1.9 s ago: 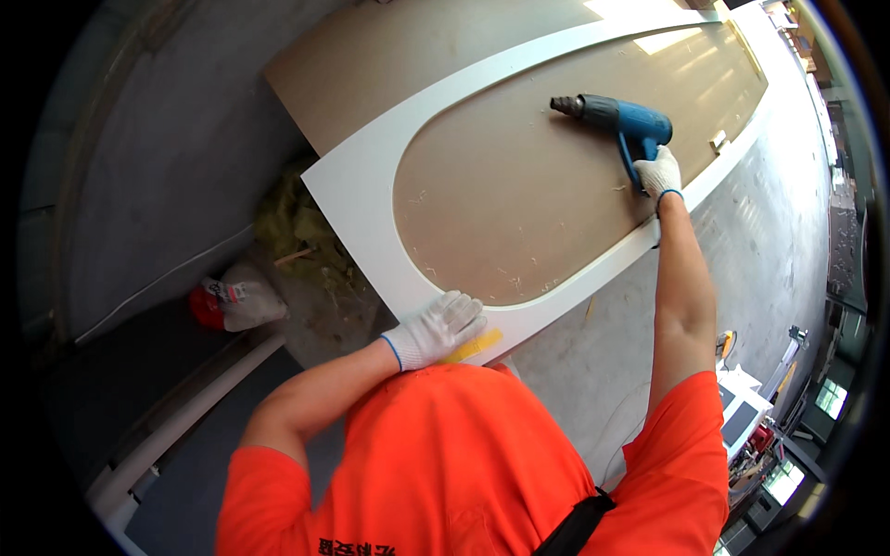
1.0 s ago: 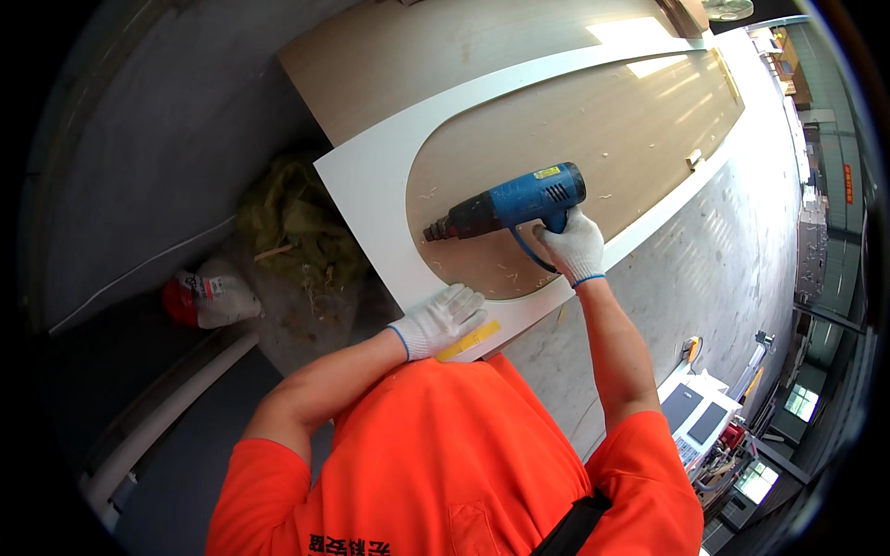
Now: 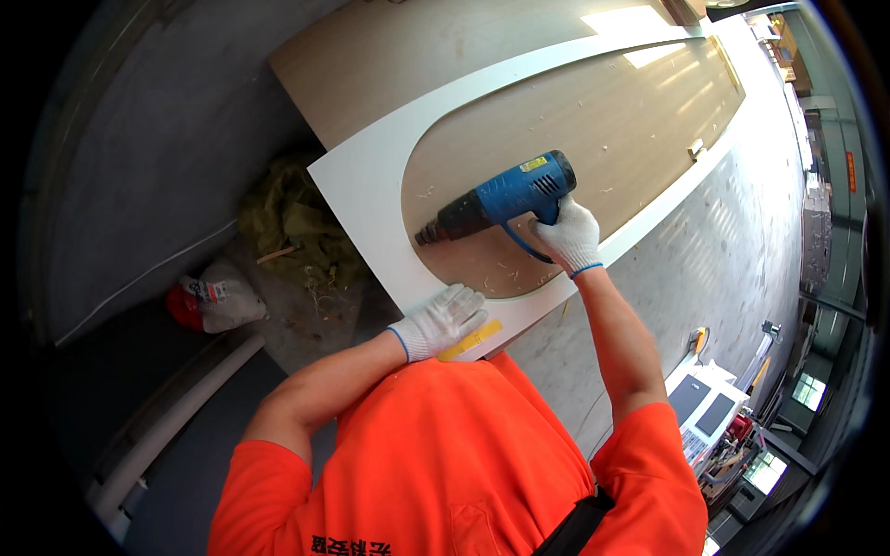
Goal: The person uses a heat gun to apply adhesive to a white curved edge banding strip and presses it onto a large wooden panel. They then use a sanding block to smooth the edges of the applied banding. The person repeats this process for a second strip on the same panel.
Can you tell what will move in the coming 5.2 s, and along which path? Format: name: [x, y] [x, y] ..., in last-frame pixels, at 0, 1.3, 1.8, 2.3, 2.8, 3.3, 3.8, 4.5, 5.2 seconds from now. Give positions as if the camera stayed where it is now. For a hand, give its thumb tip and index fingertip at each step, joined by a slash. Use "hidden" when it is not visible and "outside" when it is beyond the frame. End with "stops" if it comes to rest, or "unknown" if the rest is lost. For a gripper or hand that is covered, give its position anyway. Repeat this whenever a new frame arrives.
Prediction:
blue heat gun: [508, 195] [505, 198] [503, 198] [504, 198] [505, 201] [505, 198] [507, 195] [563, 157] [573, 158]
left hand: [462, 330]/[481, 313] [460, 330]/[480, 313] [459, 331]/[481, 312] [459, 331]/[481, 312] [459, 330]/[481, 312] [459, 330]/[481, 312] [459, 330]/[480, 312] [455, 330]/[478, 312] [387, 277]/[421, 254]
right hand: [538, 219]/[550, 203] [539, 221]/[550, 202] [536, 219]/[547, 201] [535, 220]/[547, 200] [540, 218]/[550, 201] [537, 219]/[550, 202] [538, 219]/[550, 202] [576, 196]/[592, 185] [417, 331]/[456, 285]

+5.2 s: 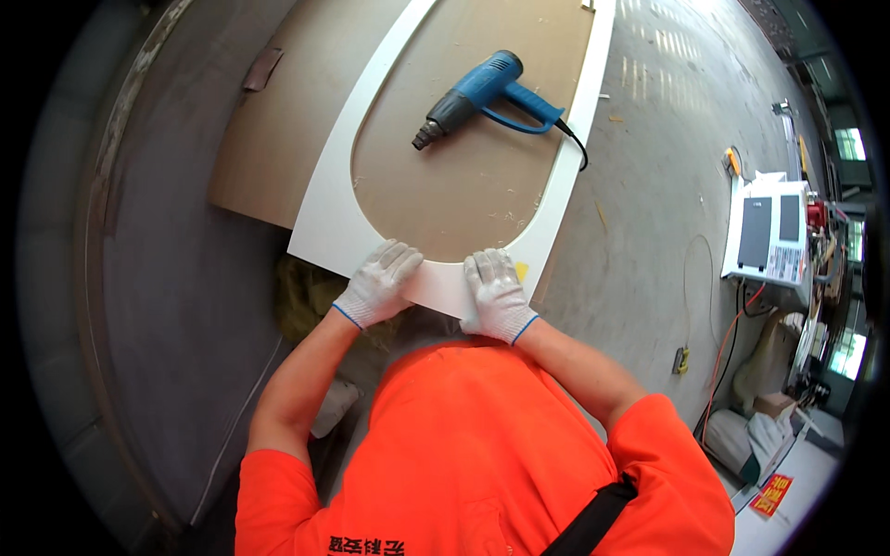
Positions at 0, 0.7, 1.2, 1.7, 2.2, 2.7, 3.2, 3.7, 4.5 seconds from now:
blue heat gun: [477, 89] [477, 89] [477, 89] [477, 89] [477, 89] [477, 89] [477, 89] [475, 96] [441, 148]
left hand: [410, 292]/[419, 255] [405, 289]/[411, 249] [405, 289]/[409, 248] [406, 287]/[403, 238] [408, 286]/[407, 238] [409, 286]/[407, 239] [400, 296]/[361, 251] [393, 243]/[319, 224] [347, 233]/[320, 224]
right hand: [467, 320]/[470, 260] [417, 295]/[415, 254] [418, 295]/[418, 257] [416, 292]/[409, 250] [417, 294]/[412, 251] [419, 294]/[413, 253] [510, 183]/[542, 148] [525, 121]/[529, 105] [490, 155]/[496, 137]

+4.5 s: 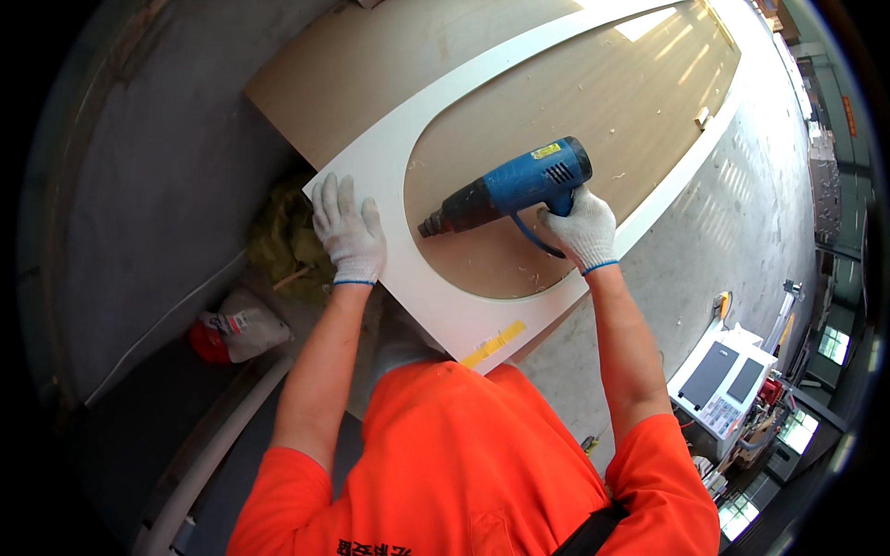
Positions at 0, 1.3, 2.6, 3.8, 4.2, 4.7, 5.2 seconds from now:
blue heat gun: [517, 183] [510, 184] [517, 190] [520, 205] [520, 199] [524, 205] [527, 206]
left hand: [370, 202]/[348, 178] [369, 201]/[346, 177] [453, 380]/[465, 341] [432, 333]/[409, 281] [432, 295]/[394, 236] stops
right hand: [548, 209]/[562, 195] [550, 206]/[559, 191] [557, 211]/[566, 194] [563, 215]/[567, 197] [562, 211]/[566, 195] [570, 213]/[574, 198] [574, 209]/[576, 195]

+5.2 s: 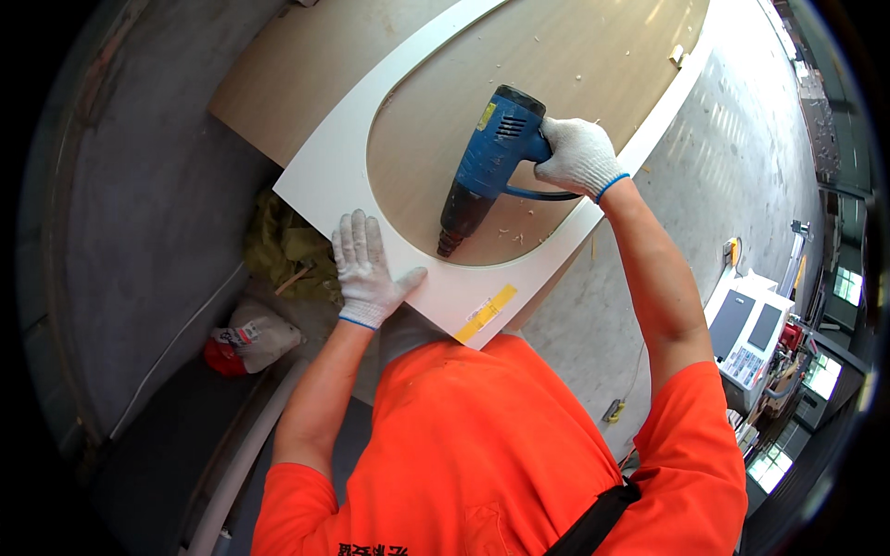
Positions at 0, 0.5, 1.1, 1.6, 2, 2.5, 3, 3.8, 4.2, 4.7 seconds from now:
blue heat gun: [488, 163] [490, 165] [471, 142] [474, 156] [469, 151] [465, 147] [475, 161] [464, 143] [472, 147] [513, 143]
right hand: [545, 161]/[546, 146] [548, 166]/[550, 152] [525, 156]/[530, 143] [532, 161]/[533, 145] [528, 159]/[529, 143] [523, 158]/[526, 144] [534, 161]/[536, 148] [521, 155]/[524, 137] [527, 158]/[531, 142] [555, 158]/[567, 148]

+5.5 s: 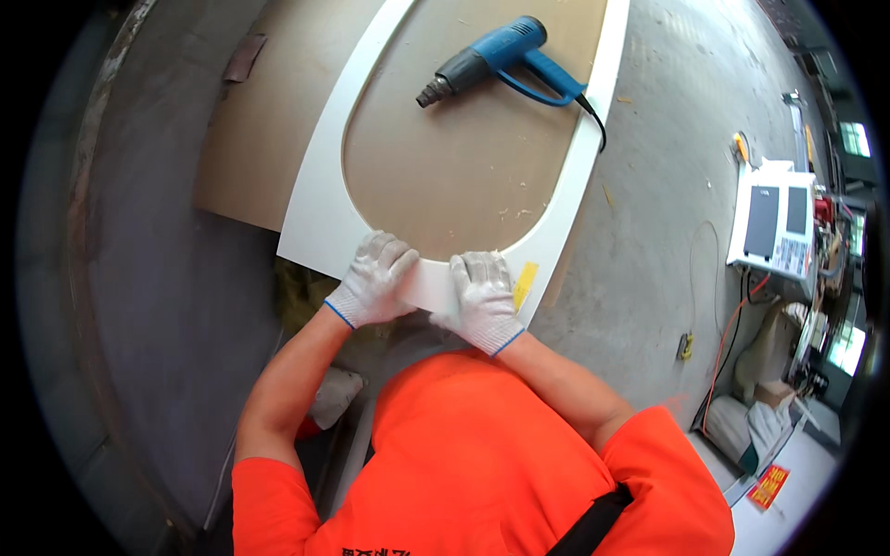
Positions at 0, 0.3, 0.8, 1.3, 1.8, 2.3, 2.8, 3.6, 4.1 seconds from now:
left hand: [409, 298]/[414, 257] [412, 294]/[420, 256] [412, 293]/[417, 238] [410, 289]/[422, 242] [398, 283]/[402, 229] [401, 284]/[421, 241] [416, 284]/[439, 251] [422, 287]/[438, 251] [424, 285]/[438, 251]
right hand: [441, 314]/[454, 260] [436, 299]/[444, 260] [437, 296]/[440, 258] [439, 295]/[438, 258] [438, 293]/[440, 253] [435, 293]/[438, 256] [432, 286]/[441, 262] stops

